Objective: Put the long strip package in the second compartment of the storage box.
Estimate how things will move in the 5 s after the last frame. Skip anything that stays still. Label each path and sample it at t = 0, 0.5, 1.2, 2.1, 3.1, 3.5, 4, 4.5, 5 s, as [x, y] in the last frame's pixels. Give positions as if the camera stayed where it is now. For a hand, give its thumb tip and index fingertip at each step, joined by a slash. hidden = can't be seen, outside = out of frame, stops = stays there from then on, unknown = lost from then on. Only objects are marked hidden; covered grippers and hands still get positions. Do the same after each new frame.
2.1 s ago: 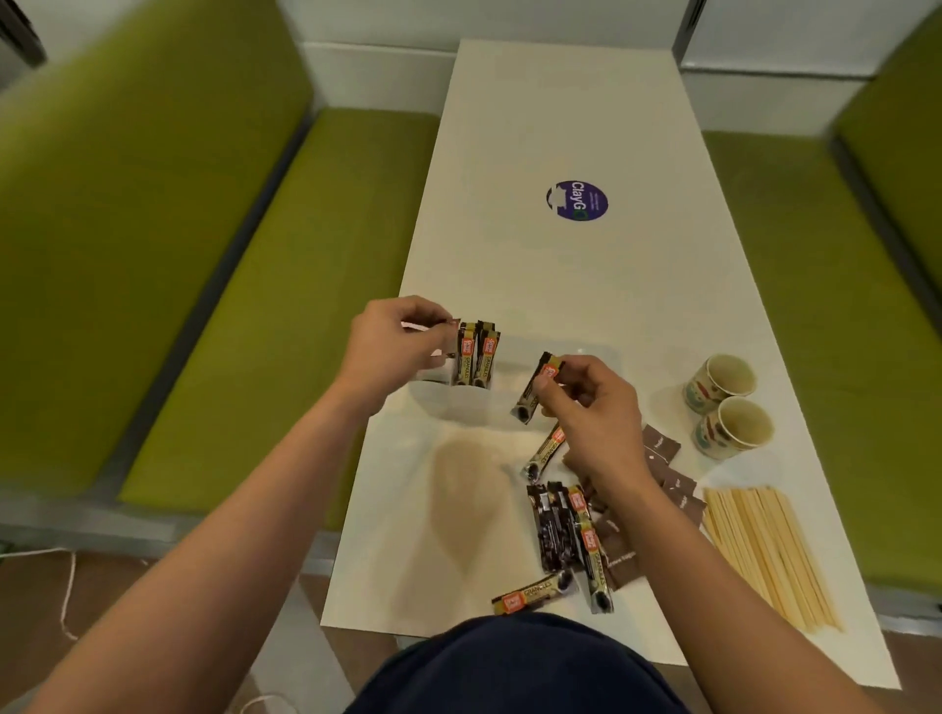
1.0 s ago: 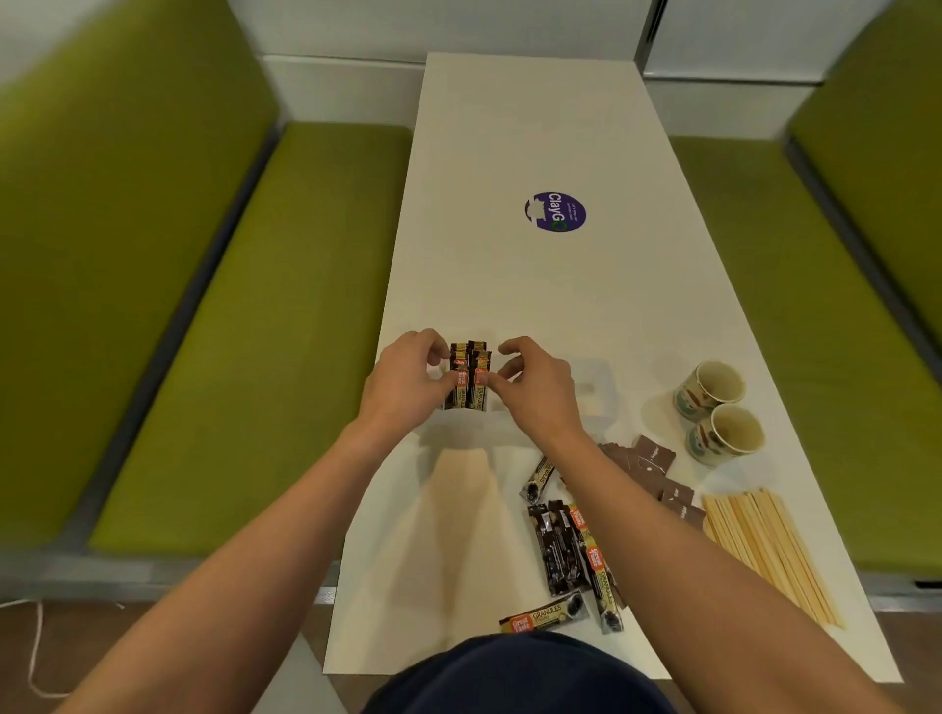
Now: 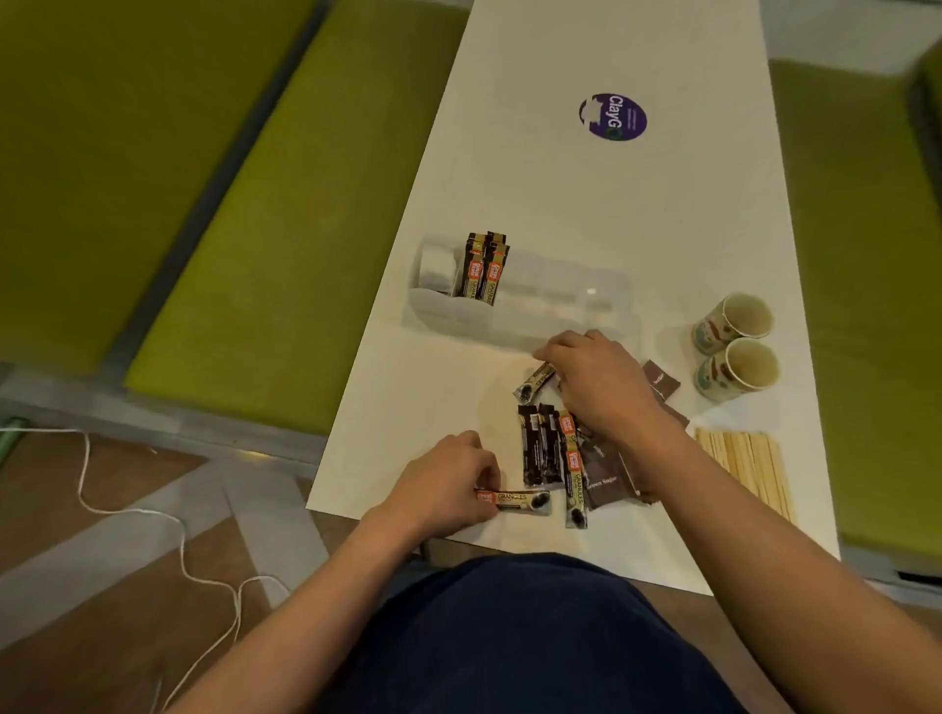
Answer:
black and gold stick sachet: [511, 501] [478, 419] [462, 259] [467, 269] [466, 267] [466, 267] [466, 267] hidden hidden
black and gold stick sachet: [536, 381] [532, 364] [537, 271] [493, 273] [486, 270] [486, 270] [486, 270] hidden hidden
black and gold stick sachet: [573, 468] [573, 468] [573, 468] [573, 468] [570, 466] [579, 464] [615, 402] [529, 263] [492, 278]
black and gold stick sachet: hidden hidden hidden hidden [548, 435] [556, 411] [559, 334] [466, 271] [467, 271]
left hand: [498, 503]/[499, 488] [471, 441]/[475, 422] [465, 257]/[467, 239] [470, 270]/[470, 248] [544, 403]/[548, 395] [574, 425]/[569, 414] [546, 326]/[541, 309] [465, 261]/[475, 249] [470, 265]/[469, 267]
right hand: [569, 372]/[534, 348] [549, 366]/[536, 351] [546, 276]/[570, 269] [500, 260]/[504, 250] [570, 434]/[582, 435] [575, 444]/[585, 452] [622, 391]/[627, 387] [549, 254]/[544, 254] [493, 266]/[502, 252]

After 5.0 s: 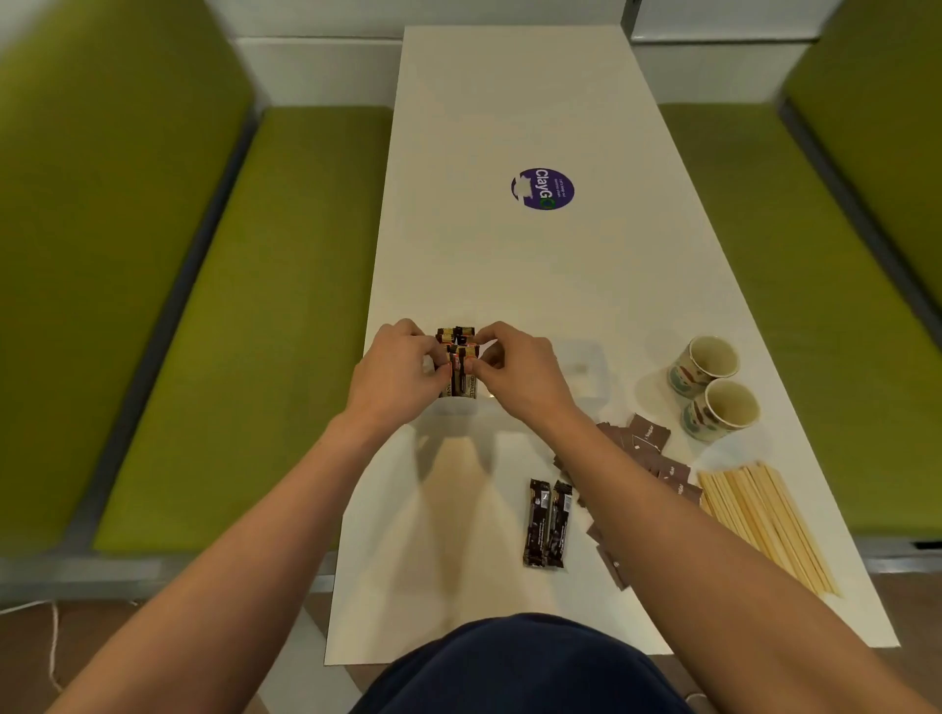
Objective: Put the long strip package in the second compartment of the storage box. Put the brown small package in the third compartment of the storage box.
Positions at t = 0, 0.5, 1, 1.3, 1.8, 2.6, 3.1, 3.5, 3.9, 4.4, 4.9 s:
black and gold stick sachet: [536, 523] [536, 523] [530, 525] [509, 507] [454, 429] [443, 371] [441, 371] [439, 375] [440, 380] stops
black and gold stick sachet: [558, 524] [558, 524] [555, 530] [546, 540] [533, 457] [497, 348] [473, 370] [468, 377] stops
left hand: [446, 365]/[445, 366] [438, 392]/[440, 378] [536, 526]/[530, 512] [502, 508]/[498, 498] [462, 428]/[465, 423] [445, 360]/[443, 353] [443, 370]/[439, 354] [441, 384]/[440, 359] [467, 396]/[463, 368] [607, 502]/[605, 449] [587, 479]/[596, 471]
right hand: [468, 361]/[474, 346] [524, 389]/[519, 385] [544, 495]/[563, 498] [526, 509]/[552, 501] [542, 441]/[542, 440] [503, 345]/[511, 320] [476, 365]/[478, 341] [470, 386]/[470, 354] [585, 401]/[578, 377] [619, 488]/[626, 434] [655, 457]/[666, 448]

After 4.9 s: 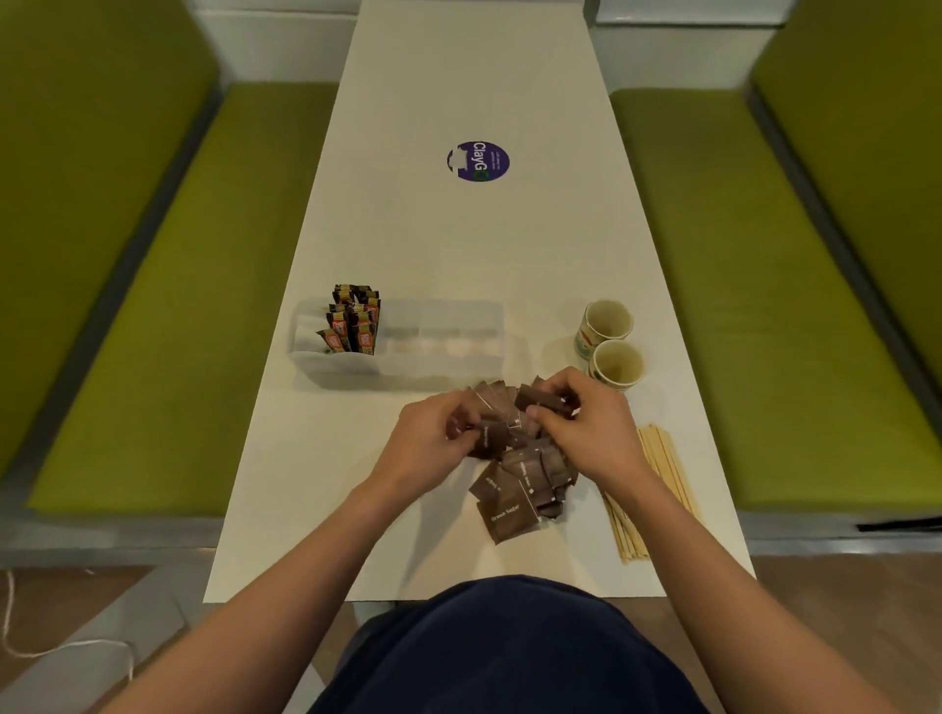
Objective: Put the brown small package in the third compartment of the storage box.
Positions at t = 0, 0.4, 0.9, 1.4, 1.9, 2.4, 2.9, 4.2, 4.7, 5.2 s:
brown sugar packet: [462, 420] [402, 313] [393, 325] [400, 339] [400, 339] [400, 339] [400, 339] hidden hidden hidden
brown sugar packet: [542, 399] [497, 355] [471, 343] [440, 312] [438, 341] [435, 343] [435, 343] [435, 343] hidden hidden
brown sugar packet: [495, 437] [495, 437] [495, 437] [495, 437] [495, 437] [482, 434] [426, 426] [400, 341] stops
brown sugar packet: hidden hidden hidden hidden hidden hidden [467, 418] [442, 316] [439, 342] [439, 342]
brown sugar packet: hidden hidden hidden hidden hidden hidden hidden [456, 398] [456, 398] [470, 415]
left hand: [472, 432]/[477, 423] [384, 309]/[394, 300] [379, 303]/[388, 309] [393, 316]/[395, 301] [394, 336]/[395, 337] [483, 437]/[481, 403] [417, 423]/[422, 415] [397, 310]/[398, 299] [431, 383]/[432, 374] [463, 426]/[473, 394]
right hand: [533, 411]/[541, 401] [506, 362]/[504, 352] [488, 347]/[480, 339] [454, 299]/[451, 302] [448, 322]/[448, 309] [499, 398]/[494, 392] [456, 441]/[466, 401] [458, 295]/[454, 299] [458, 318]/[457, 317] [488, 413]/[493, 396]

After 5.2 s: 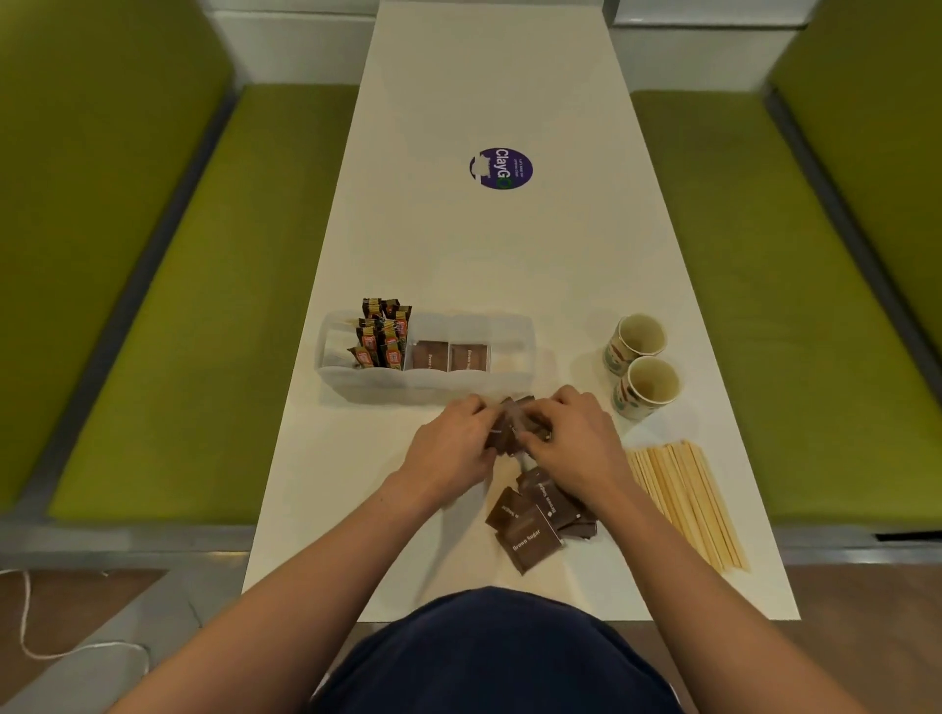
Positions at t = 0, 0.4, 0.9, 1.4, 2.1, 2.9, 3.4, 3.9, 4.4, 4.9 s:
brown sugar packet: [500, 431] [450, 421] [427, 329] [434, 354] [432, 358] [432, 358] [432, 358] hidden hidden hidden
brown sugar packet: hidden [499, 422] [499, 413] [508, 351] [467, 356] stops
brown sugar packet: [508, 509] [508, 509] [508, 509] [508, 509] [508, 509] [497, 515] [490, 498] [428, 351] stops
brown sugar packet: [528, 539] [528, 539] [528, 539] [528, 539] [528, 539] [527, 538] [507, 508] [506, 410] [523, 347] [472, 331]
left hand: [494, 442]/[503, 410] [445, 420]/[450, 413] [411, 316]/[424, 314] [396, 350]/[406, 351] [417, 343]/[417, 340] [514, 537]/[504, 496] [480, 505]/[479, 492] [413, 349]/[419, 335] [428, 337]/[441, 333] [421, 341]/[421, 337]
right hand: [519, 430]/[523, 412] [491, 426]/[508, 404] [506, 417]/[493, 385] [525, 344]/[525, 343] [474, 341]/[475, 326] [517, 551]/[511, 492] [518, 494]/[516, 483] [528, 416]/[534, 415] [545, 357]/[547, 338] [486, 317]/[478, 316]

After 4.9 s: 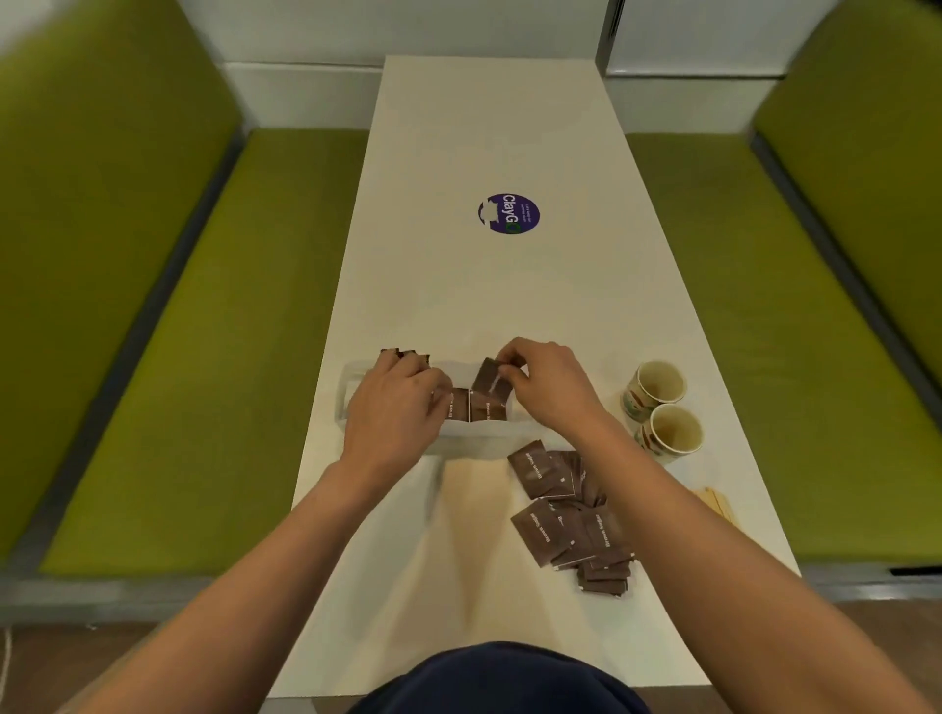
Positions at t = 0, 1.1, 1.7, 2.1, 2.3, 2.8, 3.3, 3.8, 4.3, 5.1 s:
brown sugar packet: [493, 380] [487, 406] [487, 406] [487, 406] [487, 406] hidden hidden hidden hidden hidden
brown sugar packet: [542, 531] [526, 527] [453, 382] [453, 406] [452, 404] [452, 404] [452, 404] [452, 404] [452, 404] hidden
brown sugar packet: [534, 468] [533, 459] [545, 444] [539, 422] [509, 388] [488, 404] stops
brown sugar packet: hidden hidden hidden [553, 471] [553, 471] [553, 471] [553, 471] [547, 472] [531, 485] [457, 393]
brown sugar packet: hidden hidden hidden hidden hidden hidden hidden hidden [564, 481] [560, 429]
left hand: [444, 392]/[444, 388] [533, 536]/[516, 506] [438, 371]/[450, 367] [429, 381]/[445, 376] [433, 372]/[456, 358] [412, 388]/[423, 358] [535, 470]/[542, 445] [541, 498]/[539, 439] [541, 491]/[541, 481] [438, 390]/[448, 385]
right hand: [507, 366]/[498, 365] [528, 471]/[539, 446] [557, 444]/[551, 431] [547, 418]/[546, 412] [518, 380]/[513, 378] [497, 384]/[498, 375] [592, 453]/[584, 439] [574, 471]/[573, 448] [572, 480]/[568, 470] [584, 432]/[580, 423]

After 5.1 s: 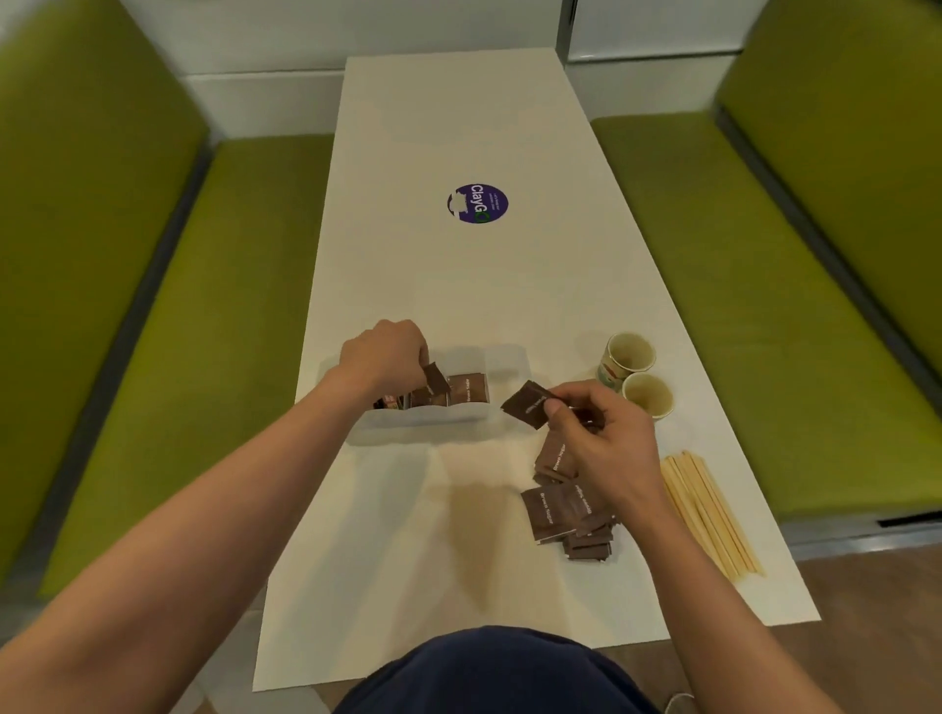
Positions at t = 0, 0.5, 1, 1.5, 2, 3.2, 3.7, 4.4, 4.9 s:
brown sugar packet: [531, 403] [494, 377] [462, 386] [467, 391] [467, 391] [467, 391] [467, 391] hidden hidden
brown sugar packet: [546, 511] [546, 511] [546, 511] [546, 511] [541, 511] [428, 390] stops
brown sugar packet: hidden hidden hidden [581, 502] [586, 504] [529, 427] [471, 373] [467, 387] [467, 387]
left hand: [414, 378]/[424, 372] [403, 368]/[418, 366] [416, 379]/[409, 376] [514, 468]/[505, 450] [548, 527]/[540, 492] [422, 367]/[426, 372] [420, 372]/[423, 371] [503, 447]/[502, 443] [548, 458]/[572, 413]
right hand: [554, 405]/[549, 396] [514, 366]/[507, 361] [468, 364]/[464, 359] [551, 422]/[542, 413] [571, 508]/[579, 468] [554, 427]/[550, 424] [483, 351]/[477, 354] [566, 418]/[564, 399] [599, 501]/[610, 455]

